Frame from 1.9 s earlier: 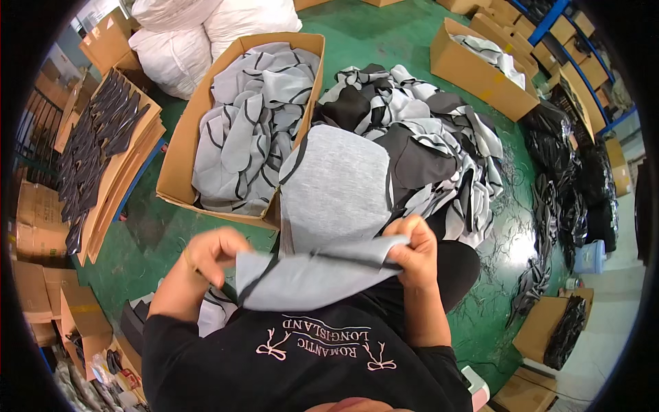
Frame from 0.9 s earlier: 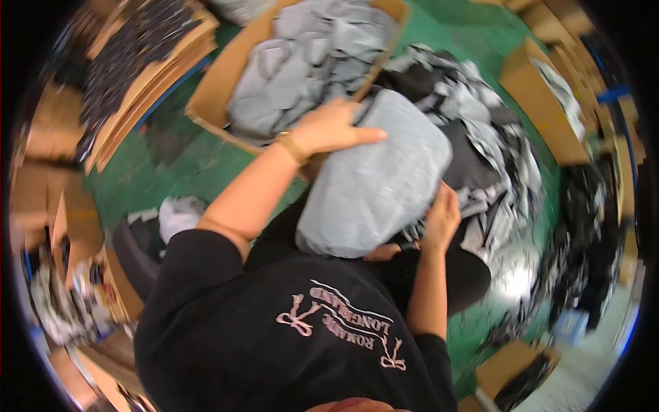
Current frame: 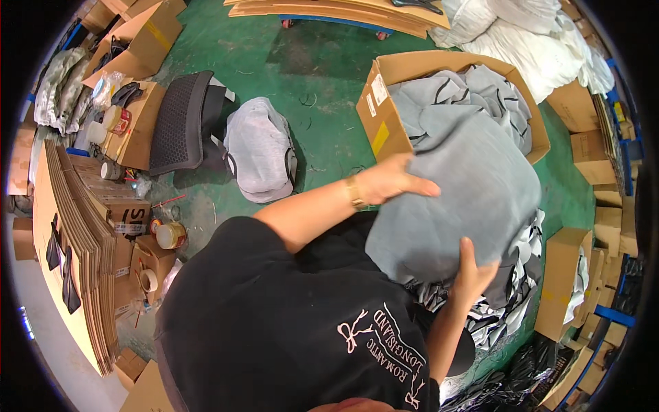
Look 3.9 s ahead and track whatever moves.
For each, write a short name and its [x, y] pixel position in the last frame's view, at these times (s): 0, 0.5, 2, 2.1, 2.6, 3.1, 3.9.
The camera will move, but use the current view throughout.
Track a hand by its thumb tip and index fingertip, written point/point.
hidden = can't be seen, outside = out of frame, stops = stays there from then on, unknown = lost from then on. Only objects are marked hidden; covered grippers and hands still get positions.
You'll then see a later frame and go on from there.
stack of grey fabric panels: [458, 201] [267, 130] hidden hidden hidden hidden hidden
grey fabric panel with black trim: [461, 198] [269, 127] hidden hidden hidden hidden hidden
blue electric scissors: hidden hidden hidden hidden [412, 317] [416, 321] outside
small grey fabric piece with black trim: hidden hidden hidden hidden hidden [505, 269] [520, 284]
left hand: [432, 191]/[436, 168] [251, 136]/[256, 135] [439, 120]/[437, 115] [484, 148]/[482, 142] [490, 279]/[491, 277] [483, 282]/[490, 282] [525, 265]/[515, 273]
right hand: [462, 239]/[482, 225] [423, 227]/[426, 212] [324, 345]/[324, 344] [334, 340]/[334, 339] [406, 320]/[412, 321] [404, 324]/[409, 324] outside

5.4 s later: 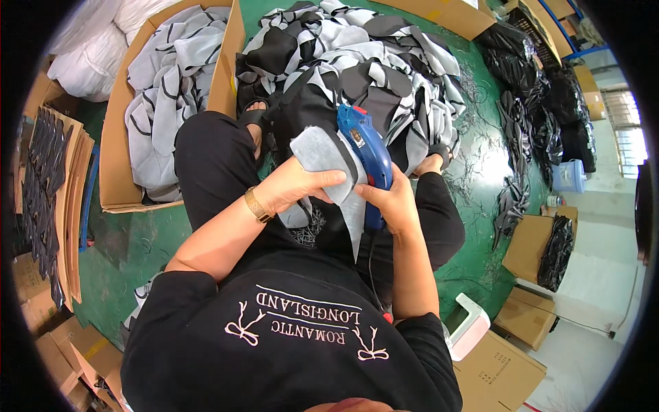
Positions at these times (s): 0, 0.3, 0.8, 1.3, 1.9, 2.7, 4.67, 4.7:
blue electric scissors: [371, 157] [395, 173] [375, 208] [376, 207] [374, 207] [361, 171] [383, 205] [383, 206]
small grey fabric piece with black trim: [332, 168] [324, 161] [307, 144] [308, 142] [306, 140] [326, 180] [329, 160] [329, 161]
left hand: [339, 167]/[345, 157] [324, 149]/[327, 141] [323, 144]/[323, 138] [325, 149]/[326, 143] [320, 164]/[320, 138] [330, 152]/[336, 150] [331, 145]/[339, 139] [331, 146]/[338, 139]
right hand: [356, 189]/[367, 167] [387, 205]/[386, 184] [369, 241]/[371, 228] [370, 243]/[372, 227] [371, 243]/[370, 227] [347, 200]/[359, 183] [380, 237]/[385, 219] [380, 237]/[385, 220]

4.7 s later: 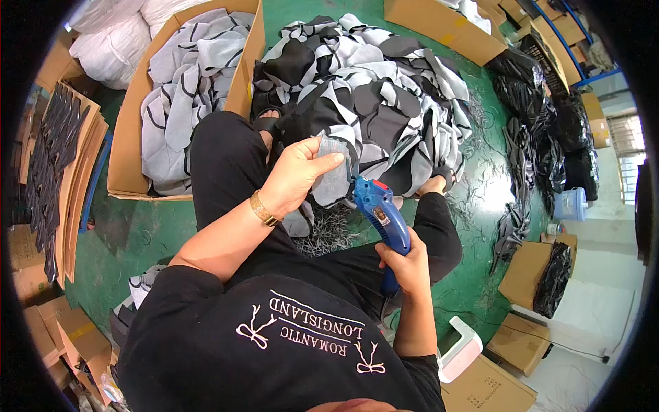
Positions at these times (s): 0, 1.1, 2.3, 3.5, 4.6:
blue electric scissors: [384, 218] [384, 223] [375, 179] [393, 221] [371, 171]
small grey fabric piece with black trim: [336, 170] [331, 186] [339, 170] [330, 160] [343, 183]
left hand: [339, 155]/[346, 150] [326, 193]/[330, 183] [339, 162]/[350, 163] [343, 182]/[340, 182] [332, 149]/[347, 154]
right hand: [378, 248]/[384, 232] [381, 253]/[384, 236] [368, 214]/[377, 196] [391, 251]/[396, 233] [361, 204]/[374, 186]

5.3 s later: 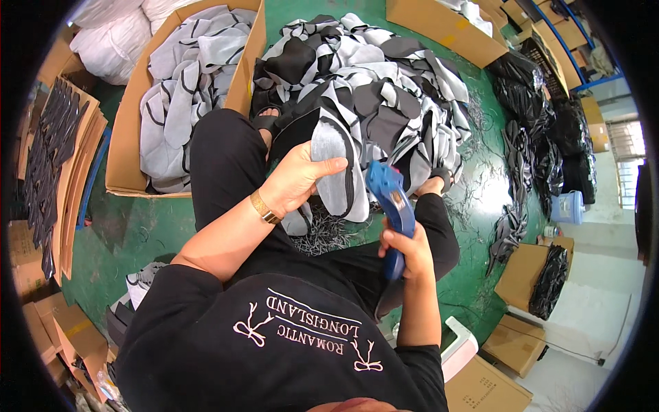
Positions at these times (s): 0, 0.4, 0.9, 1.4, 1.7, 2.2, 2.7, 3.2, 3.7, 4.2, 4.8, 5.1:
blue electric scissors: [394, 206] [389, 232] [385, 233] [403, 206] [387, 170] [390, 221] [382, 224] [387, 224] [405, 197] [443, 184] [426, 187] [398, 169]
small grey fabric piece with black trim: [337, 168] [342, 173] [341, 174] [349, 183] [352, 203] [336, 191] [335, 190] [331, 201] [328, 191] [175, 88] hidden hidden
small grey fabric piece with black trim: hidden hidden hidden hidden hidden hidden hidden hidden hidden [355, 160] [356, 145] [366, 162]
left hand: [345, 161]/[348, 151] [351, 171]/[355, 160] [350, 175]/[354, 160] [356, 192]/[362, 168] [360, 188]/[368, 185] [340, 167]/[344, 156] [341, 170]/[345, 158] [338, 184]/[344, 174] [323, 174]/[331, 162] [197, 97]/[190, 84] [338, 162]/[330, 160] [340, 143]/[348, 138]
right hand: [385, 235]/[384, 221] [384, 263]/[383, 249] [379, 267]/[377, 252] [391, 235]/[388, 224] [370, 204]/[381, 187] [383, 250]/[386, 235] [377, 255]/[379, 240] [384, 256]/[384, 238] [396, 229]/[393, 216] [435, 199]/[428, 189] [418, 203]/[413, 195] [386, 196]/[391, 181]

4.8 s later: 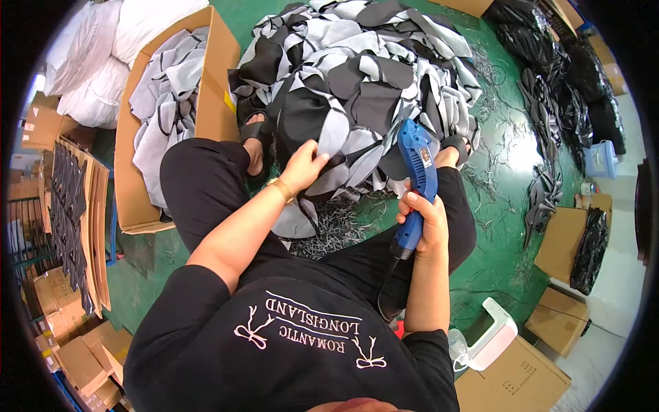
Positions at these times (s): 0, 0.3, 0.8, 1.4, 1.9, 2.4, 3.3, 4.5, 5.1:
blue electric scissors: [419, 173] [375, 160] [350, 173] [375, 186] [367, 222] [371, 218] [358, 179] [370, 217] [369, 192]
small grey fabric piece with black trim: [333, 139] [314, 169] [301, 202] [266, 177] [254, 167] [250, 169] [266, 179] [262, 177] [275, 190]
left hand: [326, 158]/[319, 157] [300, 147]/[311, 137] [301, 168]/[319, 162] [294, 165]/[298, 154] [295, 163]/[298, 149] [301, 177]/[298, 157] [297, 168]/[300, 155] [296, 184]/[301, 162] [303, 203]/[311, 176]
right hand: [410, 194]/[406, 183] [363, 196]/[373, 174] [335, 219]/[353, 188] [367, 225]/[376, 205] [360, 256]/[369, 241] [367, 255]/[375, 237] [352, 217]/[361, 197] [368, 254]/[372, 233] [358, 232]/[364, 212]

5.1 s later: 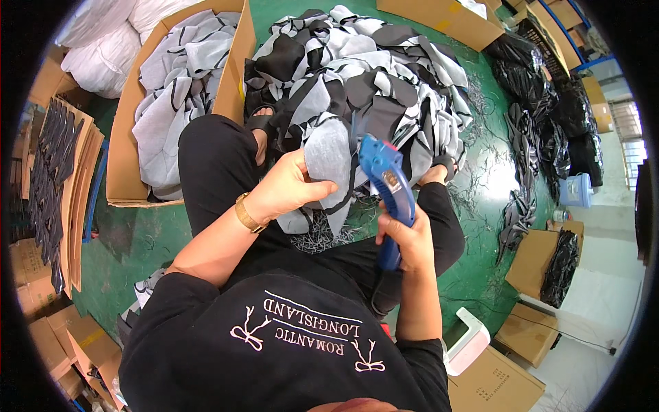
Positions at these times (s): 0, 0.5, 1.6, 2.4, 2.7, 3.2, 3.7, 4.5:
blue electric scissors: [390, 185] [377, 154] [385, 204] [382, 219] [382, 213] [399, 205] [399, 200] [398, 192]
small grey fabric piece with black trim: [329, 165] [341, 192] [334, 184] [327, 177] [332, 180] [333, 164] [330, 168] [334, 177]
left hand: [335, 187]/[343, 164] [352, 170]/[361, 158] [347, 165]/[359, 147] [342, 160]/[348, 141] [348, 174]/[357, 148] [337, 149]/[346, 144] [337, 164]/[332, 164] [328, 191]/[346, 165]
right hand: [379, 219]/[382, 204] [364, 194]/[373, 176] [381, 239]/[375, 229] [380, 253]/[373, 240] [381, 245]/[372, 235] [393, 235]/[397, 219] unknown

